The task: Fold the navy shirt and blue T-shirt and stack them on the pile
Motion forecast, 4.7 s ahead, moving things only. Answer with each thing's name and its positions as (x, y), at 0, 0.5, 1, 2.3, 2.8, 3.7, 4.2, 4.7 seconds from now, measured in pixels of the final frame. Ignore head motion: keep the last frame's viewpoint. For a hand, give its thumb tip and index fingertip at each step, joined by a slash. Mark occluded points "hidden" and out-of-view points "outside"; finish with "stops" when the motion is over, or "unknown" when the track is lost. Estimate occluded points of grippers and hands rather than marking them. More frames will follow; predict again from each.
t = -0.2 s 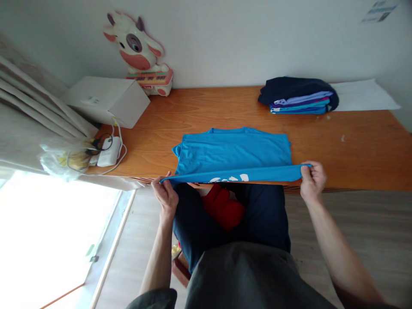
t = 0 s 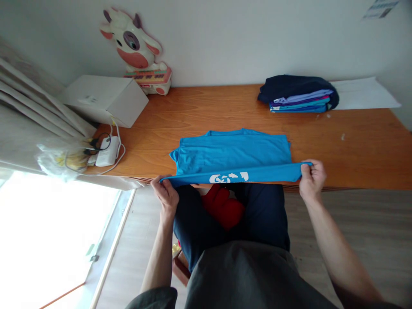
blue T-shirt with white print: (233, 157) (232, 158) (233, 151) (233, 152) (233, 151) stops
left hand: (166, 179)/(164, 179) (161, 163)/(163, 164) (178, 142)/(178, 142) (181, 147)/(180, 144) (182, 144)/(176, 139) (179, 145)/(178, 145) (177, 144)/(181, 142) (184, 149)/(182, 136)
right hand: (302, 164)/(303, 163) (305, 156)/(307, 154) (284, 138)/(284, 136) (282, 141)/(281, 138) (282, 140)/(284, 136) (286, 139)/(291, 139) (287, 139)/(282, 134) (282, 143)/(278, 129)

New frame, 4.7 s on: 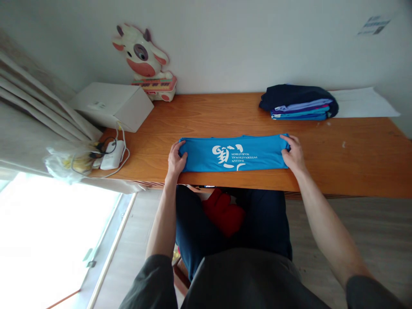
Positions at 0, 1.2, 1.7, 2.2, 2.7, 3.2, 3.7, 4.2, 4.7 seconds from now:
blue T-shirt with white print: (234, 154) (233, 154) (233, 154) (232, 154) (230, 155) (226, 161) (223, 162) stops
left hand: (186, 154)/(185, 141) (226, 154)/(224, 141) (227, 153)/(225, 139) (201, 144)/(196, 135) (200, 150)/(191, 140) (192, 155)/(183, 144) (187, 157)/(180, 149) (152, 171)/(153, 169) (150, 181)/(151, 179)
right hand: (283, 150)/(279, 135) (229, 155)/(227, 140) (258, 148)/(261, 135) (264, 148)/(267, 135) (264, 148)/(268, 136) (260, 155)/(264, 142) (257, 156)/(261, 143) stops

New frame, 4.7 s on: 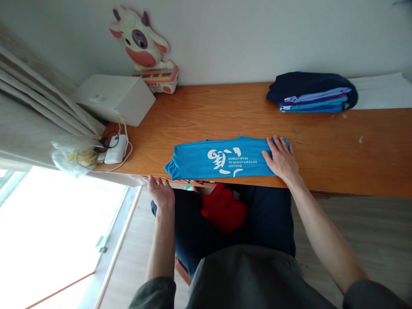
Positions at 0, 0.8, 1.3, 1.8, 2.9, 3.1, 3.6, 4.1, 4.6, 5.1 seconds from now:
blue T-shirt with white print: (227, 159) (227, 159) (225, 161) (224, 165) (238, 151) (249, 158) (252, 155) (251, 157) (256, 158) (257, 158)
left hand: (153, 176)/(155, 173) (179, 171)/(179, 166) (178, 180)/(183, 174) (172, 183)/(174, 180) (217, 158)/(210, 131) (224, 177)/(226, 180) (251, 191)/(246, 200) (253, 194)/(248, 201) (250, 191)/(245, 201) (243, 194)/(242, 200)
right hand: (264, 152)/(268, 137) (264, 152)/(267, 139) (267, 152)/(265, 145) (271, 152)/(264, 146) (257, 140)/(236, 142) (274, 140)/(254, 142) (286, 134)/(270, 130) (266, 159)/(274, 141) (274, 157)/(282, 140) (279, 156)/(289, 139)

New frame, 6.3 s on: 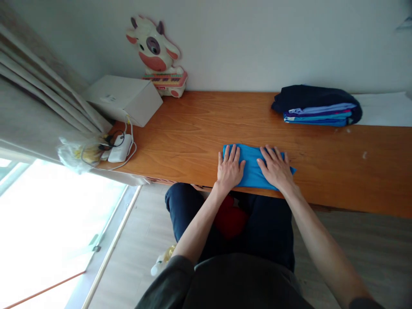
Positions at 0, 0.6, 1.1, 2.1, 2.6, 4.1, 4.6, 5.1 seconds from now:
left hand: (245, 160)/(242, 147) (224, 152)/(226, 144) (189, 142)/(189, 138) (191, 145)/(192, 138) stops
right hand: (258, 159)/(260, 147) (279, 163)/(289, 157) (272, 164)/(281, 161) (277, 163)/(281, 148) (281, 165)/(278, 151) stops

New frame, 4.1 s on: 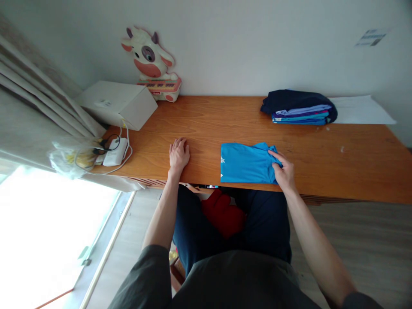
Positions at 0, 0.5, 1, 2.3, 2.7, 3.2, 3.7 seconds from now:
blue T-shirt with white print: (249, 163) (248, 163) (249, 163) (285, 95) (296, 68) (298, 59) (299, 95)
right hand: (272, 163)/(268, 151) (272, 163)/(268, 150) (272, 162)/(268, 150) (295, 72)/(291, 61) (322, 42)/(321, 41) (318, 29)/(318, 35) (322, 79)/(322, 84)

